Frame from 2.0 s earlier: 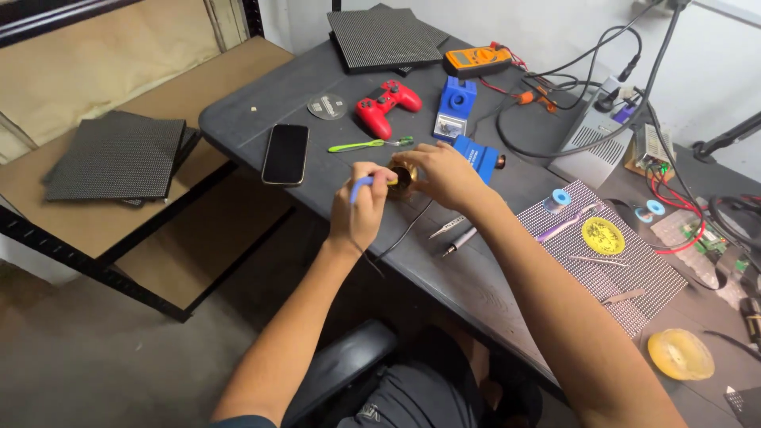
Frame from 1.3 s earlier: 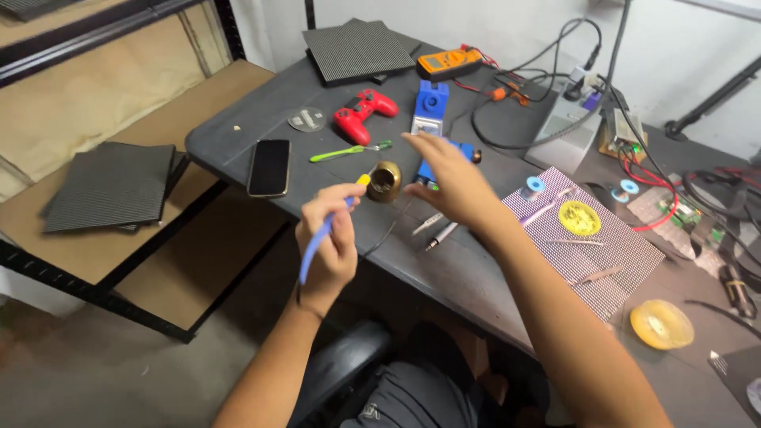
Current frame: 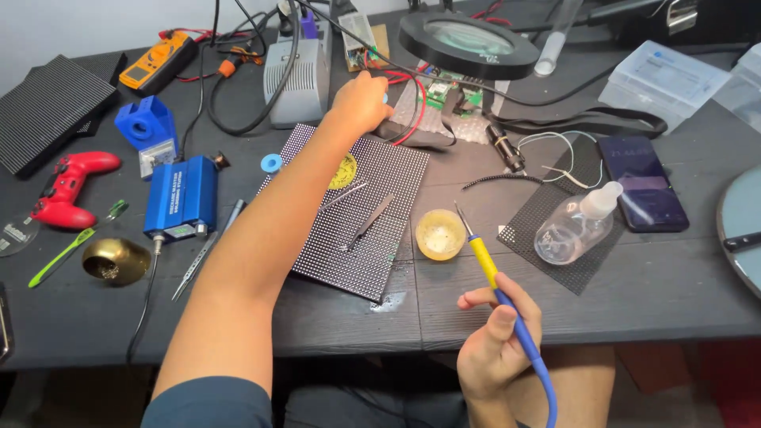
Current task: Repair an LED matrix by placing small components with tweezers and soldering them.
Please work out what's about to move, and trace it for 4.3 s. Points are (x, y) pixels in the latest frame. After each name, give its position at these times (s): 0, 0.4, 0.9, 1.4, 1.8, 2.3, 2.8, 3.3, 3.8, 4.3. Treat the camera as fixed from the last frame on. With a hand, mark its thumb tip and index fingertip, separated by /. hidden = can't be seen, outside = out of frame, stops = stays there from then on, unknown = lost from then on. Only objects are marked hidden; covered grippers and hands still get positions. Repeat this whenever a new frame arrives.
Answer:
yellow and blue soldering iron: (487, 266) (482, 263) (458, 267) (447, 270) (461, 279) (462, 287) (460, 300) (458, 299) (479, 312) (475, 308)
blue solder spool, thinly wound: (385, 96) (373, 114) (246, 154) stops
blue solder spool, thickly wound: (272, 165) (272, 165) (272, 165) (264, 167) (327, 171) (356, 223) (362, 239) stops
left hand: (391, 111)/(382, 92) (376, 127)/(367, 112) (242, 159)/(247, 146) (269, 176)/(270, 154) (343, 179)/(342, 172) (365, 217)/(360, 214) (369, 234)/(362, 218) (365, 232)/(354, 221) stops
right hand: (507, 309)/(502, 281) (506, 311)/(498, 280) (479, 314)/(478, 282) (474, 312)/(468, 278) (496, 325)/(487, 291) (506, 328)/(486, 295) (483, 325)/(480, 309) (468, 326)/(477, 307) (505, 325)/(465, 329) (496, 336)/(491, 316)

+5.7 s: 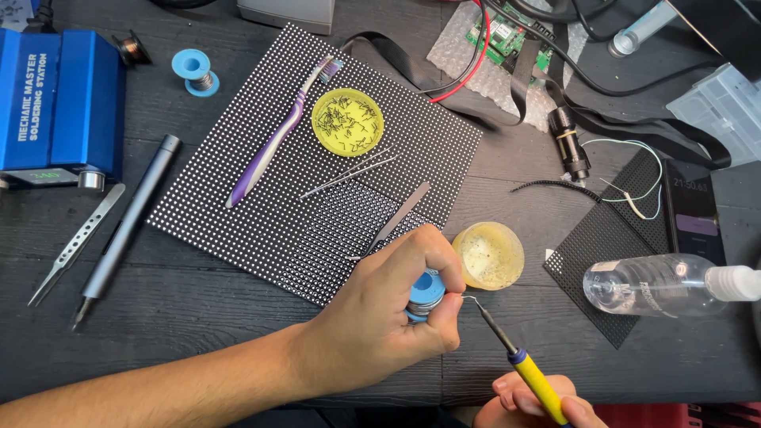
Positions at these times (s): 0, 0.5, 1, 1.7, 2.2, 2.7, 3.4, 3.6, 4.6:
yellow and blue soldering iron: (537, 382) (537, 382) (538, 382) (538, 382) (537, 381) (537, 381) (537, 381) (537, 382) (522, 387)
blue solder spool, thickly wound: (424, 295) (424, 294) (424, 294) (424, 294) (425, 295) (424, 295) (424, 295) (423, 294) (240, 114)
left hand: (452, 301)/(451, 294) (452, 304)/(451, 292) (451, 301)/(449, 294) (453, 302)/(447, 294) (454, 304)/(449, 296) (452, 301)/(447, 294) (451, 303)/(449, 296) (452, 304)/(451, 292) (274, 130)/(255, 113)
right hand: outside/(567, 405) outside/(564, 405) outside/(566, 405) outside/(566, 408) outside/(566, 405) (567, 427)/(565, 406) (565, 427)/(564, 405) outside/(564, 405) outside

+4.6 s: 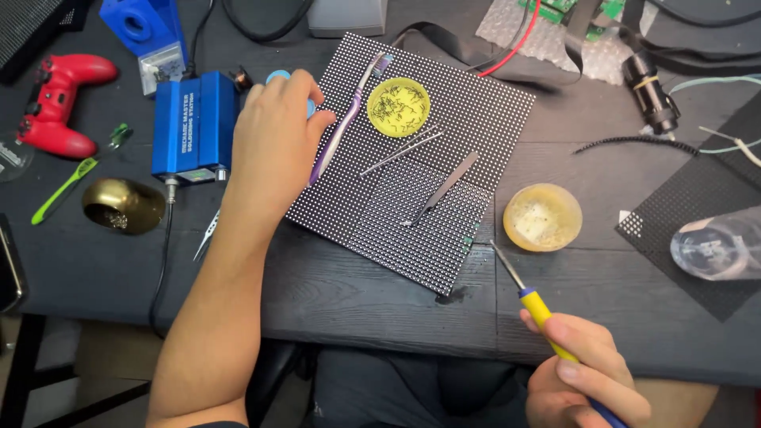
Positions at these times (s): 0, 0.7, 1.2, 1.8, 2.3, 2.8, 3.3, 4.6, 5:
yellow and blue soldering iron: (547, 323) (553, 317) (537, 305) (511, 302) (502, 298) (498, 302) (499, 299) (499, 292) (496, 298)
dark curved-tip tweezers: (445, 188) (451, 190) (450, 190) (455, 239) (459, 248) (459, 248) (458, 246) (452, 252) (453, 250)
left hand: (329, 117)/(313, 105) (455, 214)/(459, 181) (482, 186)/(498, 183) (472, 215)/(484, 214) (481, 218)/(485, 214) (485, 220)/(488, 217) stops
right hand: (597, 422)/(576, 370) (600, 406)/(560, 365) (548, 348)/(543, 353) (503, 324)/(499, 326) (503, 323)/(488, 322) (487, 323)/(479, 323) (493, 323)/(481, 323) (488, 309)/(473, 315) (478, 315)/(470, 318)

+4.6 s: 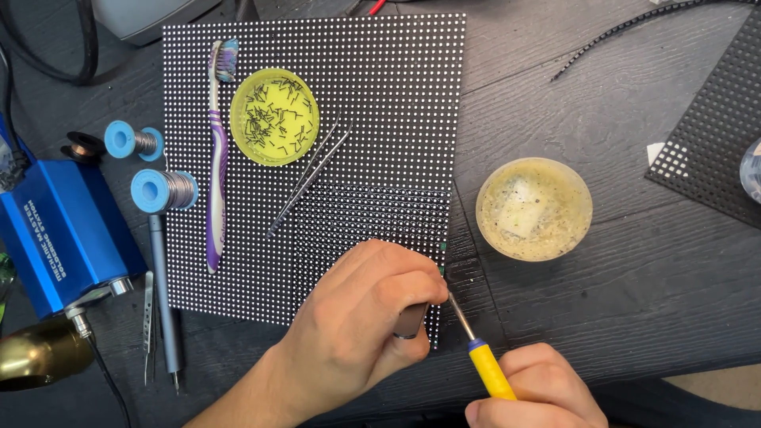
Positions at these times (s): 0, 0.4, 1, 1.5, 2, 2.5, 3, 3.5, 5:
left hand: (425, 304)/(438, 294) (431, 313)/(438, 294) (428, 311)/(438, 297) (432, 334)/(440, 301) (428, 348)/(443, 303) (432, 328)/(440, 302) (433, 322)/(440, 301) (433, 335)/(441, 304) (430, 338)/(438, 305)
right hand: (478, 423)/(464, 419) (468, 425)/(462, 419) (468, 425)/(462, 419) (469, 426)/(463, 422) (468, 424)/(462, 421) (461, 423)/(459, 419) (461, 426)/(459, 422) (463, 427)/(461, 423) (460, 419)/(462, 418)

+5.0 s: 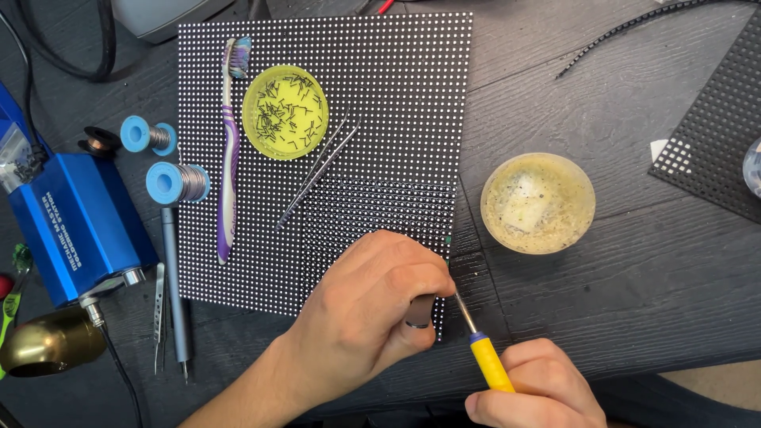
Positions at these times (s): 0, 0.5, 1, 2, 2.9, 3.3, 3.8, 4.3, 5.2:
yellow and blue soldering iron: (491, 365) (492, 365) (493, 366) (496, 367) (496, 365) (499, 368) (533, 385) (556, 397) outside
blue solder spool, thickly wound: (177, 183) (177, 183) (177, 183) (177, 183) (177, 183) (177, 183) (177, 183) (177, 183) (269, 271)
dark curved-tip tweezers: (420, 308) (421, 308) (420, 308) (423, 309) (422, 308) (421, 310) (333, 238) (361, 242) (361, 242)
left hand: (437, 322)/(445, 292) (436, 330)/(450, 291) (436, 330)/(450, 291) (439, 321)/(448, 293) (441, 314)/(448, 293) (443, 324)/(448, 292) (347, 244)/(361, 198) (323, 264)/(303, 226) (300, 264)/(305, 243)
right hand: (465, 406)/(467, 405) (467, 402)/(468, 410) (466, 407)/(469, 407) (478, 411)/(470, 411) (480, 410)/(470, 406) (484, 418)/(479, 405) outside outside outside

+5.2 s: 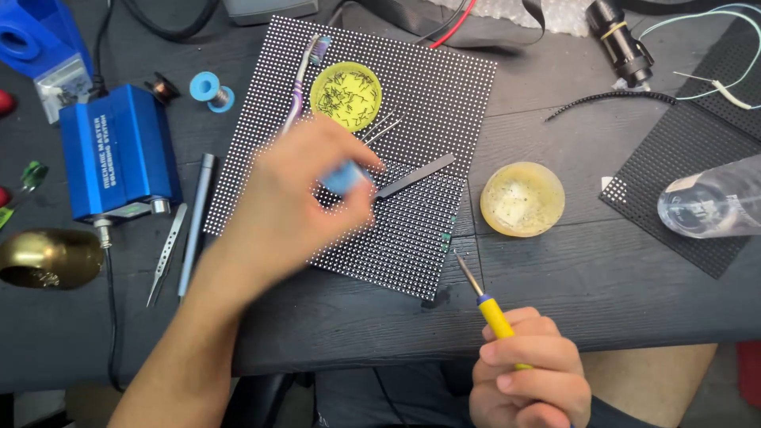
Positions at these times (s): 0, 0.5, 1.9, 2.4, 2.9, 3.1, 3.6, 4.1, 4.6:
yellow and blue soldering iron: (502, 328) (503, 315) (658, 235) (634, 224) (622, 222) (622, 222) (621, 223) (628, 228) (619, 229)
blue solder spool, thickly wound: (346, 181) (387, 211) hidden (377, 219) stops
dark curved-tip tweezers: (410, 178) (410, 178) (480, 179) (547, 187) (542, 193) (544, 194) (541, 193) (523, 175) (530, 184)
left hand: (362, 187)/(375, 168) (407, 221)/(406, 217) (493, 199)/(510, 187) (545, 192)/(556, 181) (529, 198)/(548, 187) (537, 200)/(549, 187) (530, 198)/(549, 190) (530, 185)/(537, 179) (529, 191)/(539, 185)
right hand: (562, 423)/(510, 383) (552, 395)/(517, 375) (676, 288)/(674, 251) (648, 281)/(656, 243) (625, 279)/(640, 250) (624, 279)/(639, 251) (623, 279)/(635, 255) (627, 284)/(644, 259) (616, 283)/(635, 254)

